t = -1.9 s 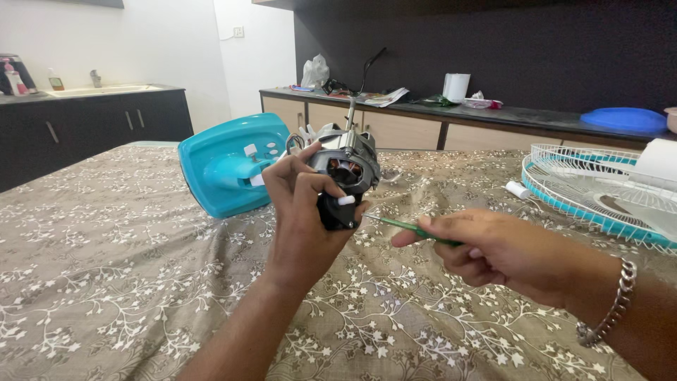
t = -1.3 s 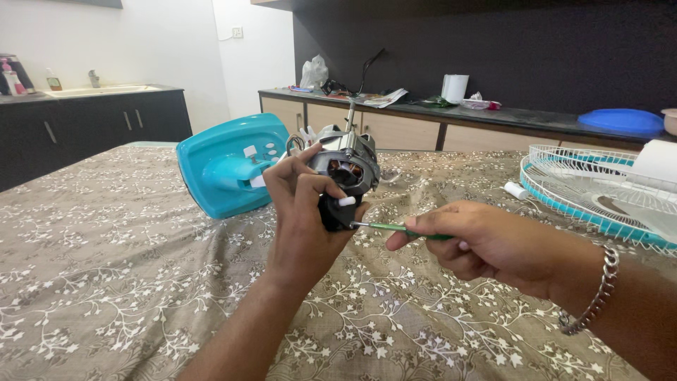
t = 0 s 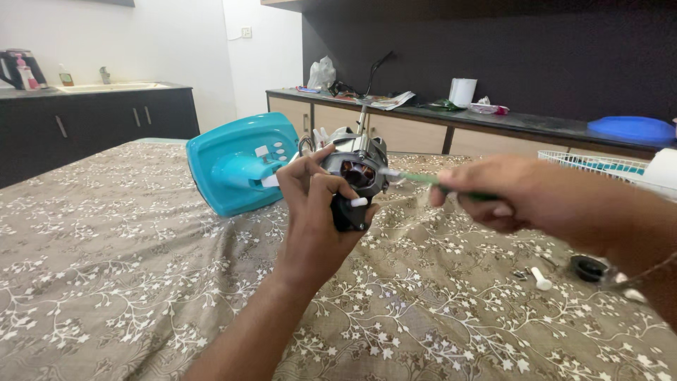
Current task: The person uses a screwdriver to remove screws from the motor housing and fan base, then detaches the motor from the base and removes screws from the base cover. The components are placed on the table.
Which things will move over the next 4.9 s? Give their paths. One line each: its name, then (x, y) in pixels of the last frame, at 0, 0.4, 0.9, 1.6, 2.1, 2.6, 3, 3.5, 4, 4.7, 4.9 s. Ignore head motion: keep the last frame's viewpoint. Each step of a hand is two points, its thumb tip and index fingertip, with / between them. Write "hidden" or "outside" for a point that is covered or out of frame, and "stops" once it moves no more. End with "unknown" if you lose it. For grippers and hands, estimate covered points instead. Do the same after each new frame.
turquoise table fan base with motor: (261, 173) (261, 173) (261, 175) (262, 179) (263, 179) (265, 177) (266, 179) (265, 181) (266, 180) (273, 184) (275, 184)
green-handled screwdriver: (440, 184) (432, 208) (423, 238) (422, 237) (416, 238) (392, 234) (399, 234) (386, 234) (401, 232) (394, 238) (414, 240)
black gearbox cover: (352, 216) (354, 218) (353, 219) (352, 221) (355, 224) (354, 224) (354, 224) (355, 224) (357, 223) (365, 229) (369, 230)
white plastic shaft: (359, 202) (361, 203) (361, 205) (360, 208) (362, 210) (362, 211) (362, 211) (363, 211) (364, 211) (373, 218) (378, 219)
small metal screw: (362, 225) (364, 228) (364, 229) (363, 231) (364, 234) (363, 234) (365, 234) (364, 233) (366, 233) (375, 240) (378, 241)
left hand: (373, 206)/(348, 186) (375, 210)/(350, 189) (374, 210)/(350, 191) (374, 213)/(349, 193) (374, 218)/(352, 198) (374, 217)/(352, 198) (372, 219)/(350, 198) (372, 220)/(351, 198) (374, 219)/(352, 197) (376, 226)/(362, 203) (379, 229)/(366, 205)
right hand: (440, 179)/(437, 215) (440, 200)/(448, 236) (417, 225)/(415, 255) (413, 225)/(407, 258) (416, 223)/(406, 254) (403, 229)/(407, 257) (388, 243)/(394, 236) (392, 242)/(405, 241) (392, 248)/(398, 233) (400, 246)/(401, 238) (400, 247)/(402, 241)

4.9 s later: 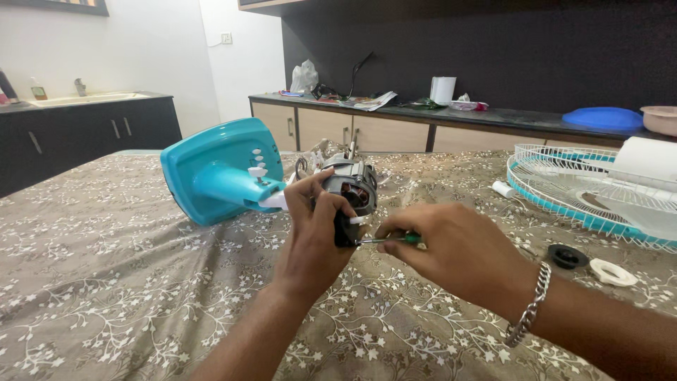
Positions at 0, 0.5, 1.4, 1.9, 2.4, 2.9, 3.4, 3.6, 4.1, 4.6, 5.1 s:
green-handled screwdriver: (394, 239) (395, 243) (401, 87) (409, 232) (410, 233) (407, 238) (387, 222) (392, 224) (413, 229) stops
left hand: (360, 230)/(345, 206) (364, 230)/(350, 208) (370, 237)/(355, 217) (363, 223)/(343, 204) stops
right hand: (379, 247)/(382, 241) (379, 254)/(377, 248) (409, 120)/(370, 111) (400, 236)/(392, 239) (401, 234)/(404, 244) (399, 251)/(392, 241) (390, 225)/(399, 253) (408, 228)/(398, 234) (413, 219)/(413, 242) (409, 223)/(413, 246) (411, 226)/(415, 247)

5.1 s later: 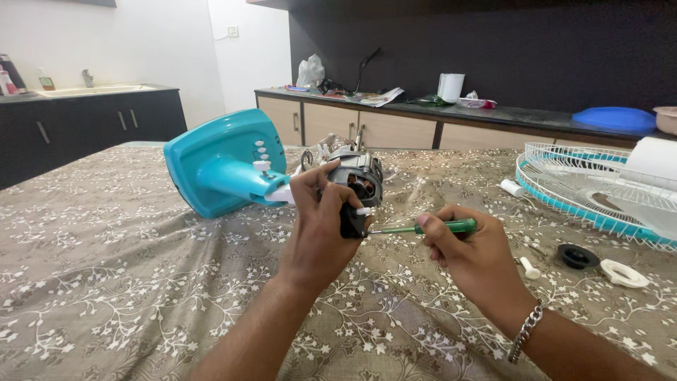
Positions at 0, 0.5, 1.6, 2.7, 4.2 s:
turquoise table fan base with motor: (255, 183) (256, 183) (257, 185) (274, 199) (273, 200)
green-handled screwdriver: (424, 229) (422, 229) (422, 234) (412, 274) (441, 253)
black gearbox cover: (355, 223) (356, 225) (358, 229) (381, 253) (377, 253)
white plastic shaft: (363, 211) (365, 213) (366, 217) (392, 245) (388, 250)
left hand: (367, 219)/(351, 197) (369, 219)/(352, 197) (368, 226)/(355, 202) (379, 260)/(382, 228) (386, 286)/(357, 214)
right hand: (422, 220)/(425, 242) (419, 224)/(420, 241) (424, 232)/(426, 236) (388, 261)/(387, 279) (448, 216)/(436, 239)

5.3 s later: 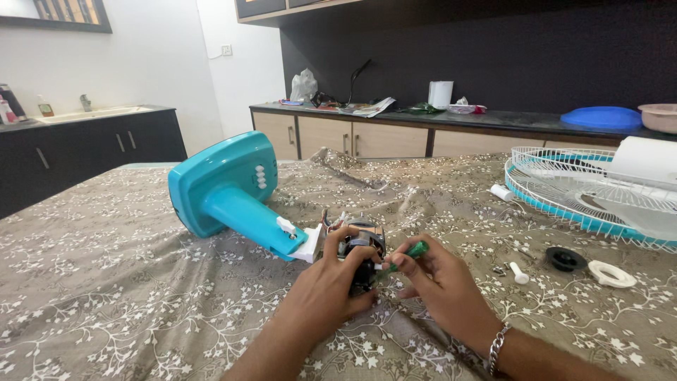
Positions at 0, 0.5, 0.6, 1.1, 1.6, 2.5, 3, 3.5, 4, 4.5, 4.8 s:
green-handled screwdriver: (400, 261) (416, 238) (412, 263) (390, 288) (396, 288) (398, 286) (398, 284) (396, 288) (409, 282) (514, 243) (516, 245)
black gearbox cover: (369, 275) (370, 276) (370, 275) (369, 275) (369, 276) (368, 276) (369, 275) (370, 275) (371, 274) (374, 279) (399, 288)
left hand: (374, 299)/(370, 258) (373, 302)/(372, 257) (376, 300)/(373, 257) (369, 303)/(374, 260) (365, 305)/(371, 261) (362, 305)/(371, 261) (362, 306)/(371, 261) (363, 305)/(374, 261) (366, 305)/(374, 254) (371, 302)/(373, 248) (378, 303)/(393, 252)
right hand: (400, 259)/(395, 258) (400, 242)/(397, 252) (387, 266)/(394, 282) (374, 298)/(383, 298) (375, 301)/(378, 289) (372, 300)/(378, 285) (374, 299)/(375, 283) (376, 301)/(377, 289) (385, 298)/(391, 284) (496, 256)/(504, 258) (498, 260)/(505, 261)

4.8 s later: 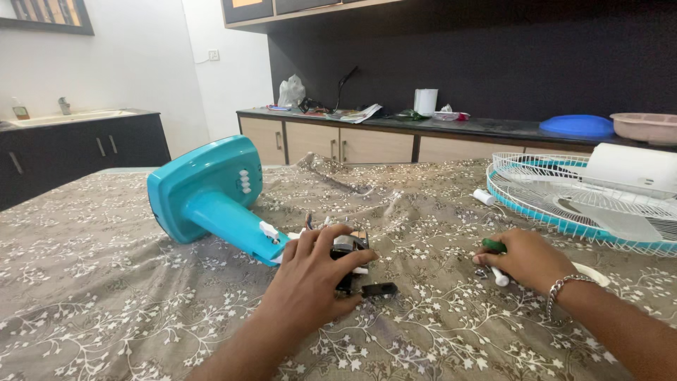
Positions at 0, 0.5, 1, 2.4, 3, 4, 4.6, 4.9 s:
green-handled screwdriver: (494, 247) (399, 277) (454, 240) (376, 272) (443, 240) (439, 236) hidden hidden
black gearbox cover: (379, 289) (376, 289) hidden (462, 255) stops
white plastic shaft: (361, 271) (361, 271) (361, 271) (358, 268) (400, 231) (397, 242) (349, 216) (324, 214)
left hand: (358, 304)/(373, 253) (336, 216)/(321, 218) (343, 269)/(318, 263) (351, 293)/(346, 235) (364, 278)/(345, 234) (382, 252)/(380, 241) (345, 223)/(339, 217) (323, 218)/(319, 214)
right hand: (477, 261)/(484, 262) (378, 301)/(377, 278) (452, 249)/(448, 247) (370, 279)/(360, 265) (418, 247)/(415, 244) (414, 240)/(419, 228) (418, 259)/(423, 252) (390, 242)/(387, 224)

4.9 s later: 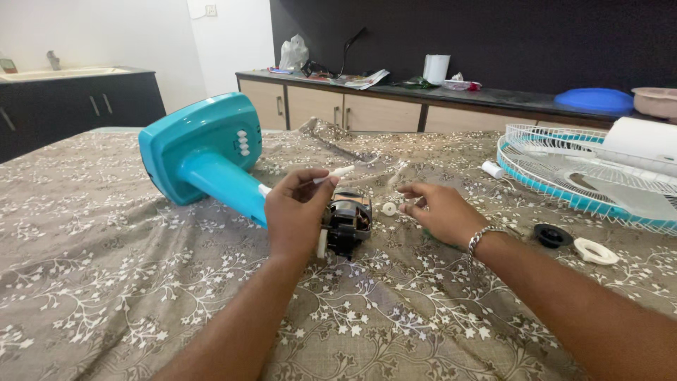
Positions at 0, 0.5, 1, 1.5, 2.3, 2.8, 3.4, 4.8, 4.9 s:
turquoise table fan base with motor: (245, 193) (245, 193) (245, 193) (245, 193) (245, 193) (245, 193) (245, 193) (255, 182) (254, 181)
green-handled screwdriver: hidden hidden hidden hidden hidden hidden (456, 239) (434, 229) (432, 229)
white plastic shaft: (334, 175) (322, 177) (334, 179) (356, 183) (351, 191) (370, 195) (427, 180) (510, 201) (510, 201)
small white plastic gear: (389, 208) (395, 212) (385, 182) (370, 179) (369, 184) (377, 194) (432, 182) (508, 201) (508, 201)
left hand: (333, 179)/(328, 175) (312, 177)/(312, 160) (334, 174)/(335, 151) (351, 193)/(348, 182) (353, 199)/(346, 190) (353, 203)/(354, 182) (374, 194)/(357, 162) (274, 174)/(277, 192) (278, 172)/(287, 187)
right hand: (401, 208)/(398, 189) (397, 214)/(398, 207) (389, 186)/(391, 180) (381, 183)/(375, 172) (376, 193)/(366, 185) (394, 181)/(385, 216) (446, 183)/(440, 203) (397, 247)/(413, 226) (404, 244)/(420, 226)

